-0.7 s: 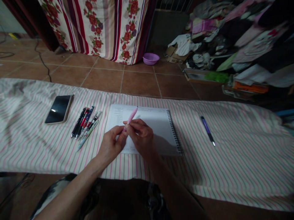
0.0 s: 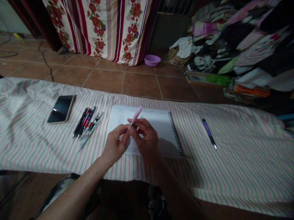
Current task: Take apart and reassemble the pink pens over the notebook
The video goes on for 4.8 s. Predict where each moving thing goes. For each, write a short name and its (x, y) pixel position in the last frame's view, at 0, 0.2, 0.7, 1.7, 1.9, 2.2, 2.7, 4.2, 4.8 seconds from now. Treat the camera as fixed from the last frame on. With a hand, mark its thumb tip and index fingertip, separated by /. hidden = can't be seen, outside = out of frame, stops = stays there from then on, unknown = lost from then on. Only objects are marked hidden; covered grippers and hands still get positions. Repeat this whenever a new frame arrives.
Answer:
pink pen: (134, 120) (134, 120) (138, 124) (140, 127) (141, 127) stops
right hand: (130, 127)/(127, 121) (130, 127)/(128, 120) (140, 125)/(137, 116) (138, 127)/(138, 125) (140, 128)/(140, 124) (142, 128)/(143, 125) (142, 127)/(143, 125) (141, 127)/(142, 128) (140, 126)/(141, 127)

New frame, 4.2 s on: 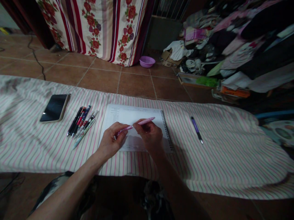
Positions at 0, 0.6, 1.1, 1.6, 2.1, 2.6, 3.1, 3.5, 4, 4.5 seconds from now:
right hand: (134, 123)/(136, 125) (134, 123)/(135, 124) (133, 124)/(137, 122) (137, 122)/(136, 122) (132, 125)/(134, 125) (132, 125)/(134, 125) (131, 125)/(133, 126) (133, 124)/(135, 126) (134, 124)/(135, 125) (140, 119)/(135, 123)

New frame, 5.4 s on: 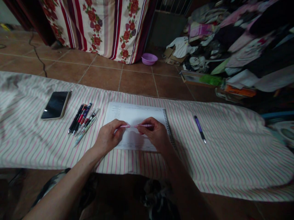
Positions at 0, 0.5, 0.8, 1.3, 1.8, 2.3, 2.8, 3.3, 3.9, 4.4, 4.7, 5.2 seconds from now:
pink pen: (135, 126) (134, 131) (133, 132) (134, 131) (132, 132) (134, 130) (133, 130) (135, 128) (137, 128) (137, 126) (137, 124) (139, 123)
left hand: (124, 128)/(127, 126) (126, 133)/(128, 131) (127, 134)/(129, 132) (126, 133)/(128, 132) (126, 135)/(129, 133) (126, 133)/(128, 132) (127, 133)/(128, 132) (130, 131)/(133, 128) (134, 131)/(136, 128) (135, 130)/(136, 129) (135, 127)/(137, 125) (136, 128)/(138, 129)
right hand: (136, 126)/(141, 126) (134, 131)/(135, 131) (135, 128)/(136, 135) (135, 133)/(137, 132) (134, 129)/(137, 137) (136, 129)/(135, 129) (135, 127)/(137, 130) (136, 124)/(138, 129) (137, 123)/(139, 129) (136, 122)/(139, 128) (138, 124)/(135, 119) (136, 125)/(137, 124)

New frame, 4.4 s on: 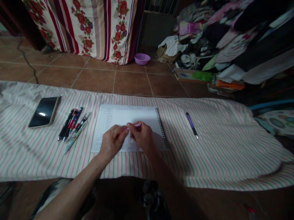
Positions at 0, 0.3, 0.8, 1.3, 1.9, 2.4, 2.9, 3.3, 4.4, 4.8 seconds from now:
pink pen: (129, 127) (128, 125) (130, 125) (130, 125) (132, 125) (130, 125) (132, 124) stops
left hand: (127, 131)/(129, 130) (127, 128)/(128, 126) (128, 130)/(131, 131) (128, 129)/(130, 133) (128, 130)/(130, 129) (128, 129)/(130, 132) (130, 129)/(133, 129) (130, 130)/(135, 125) (131, 131)/(134, 129) (132, 131)/(132, 135)
right hand: (127, 123)/(131, 129) (128, 126)/(126, 121) (127, 126)/(128, 126) (128, 125)/(127, 121) (127, 125)/(131, 128) (128, 127)/(127, 125) (128, 125)/(130, 125) (129, 124)/(131, 124) (128, 125)/(133, 128) (130, 123)/(130, 121)

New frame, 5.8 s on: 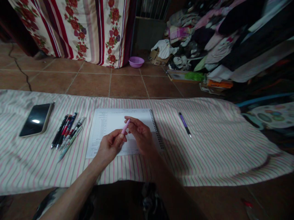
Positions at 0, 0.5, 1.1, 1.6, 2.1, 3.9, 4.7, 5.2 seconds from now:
left hand: (126, 134)/(126, 140) (128, 135)/(127, 138) (127, 136)/(126, 138) (127, 136)/(127, 139) (128, 135)/(126, 140) (125, 134)/(120, 130) (126, 136)/(124, 128) (125, 134)/(127, 133)
right hand: (128, 125)/(125, 118) (128, 125)/(128, 124) (128, 126)/(128, 125) (130, 124)/(126, 120) (126, 125)/(128, 122) (120, 130)/(121, 129) (123, 129)/(128, 130) (122, 129)/(127, 130)

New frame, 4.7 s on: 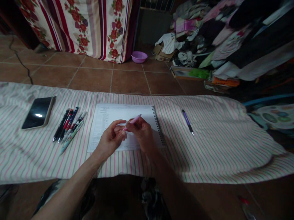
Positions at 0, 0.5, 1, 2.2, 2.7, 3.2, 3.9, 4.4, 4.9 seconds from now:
left hand: (128, 132)/(126, 124) (127, 129)/(129, 129) (125, 128)/(128, 134) (127, 130)/(129, 128) (128, 132)/(124, 129) (127, 130)/(126, 129) (128, 132)/(125, 131) (127, 131)/(126, 131) (123, 128)/(125, 132)
right hand: (125, 124)/(130, 125) (124, 125)/(128, 125) (125, 126)/(124, 123) (127, 123)/(125, 121) (124, 127)/(127, 128) stops

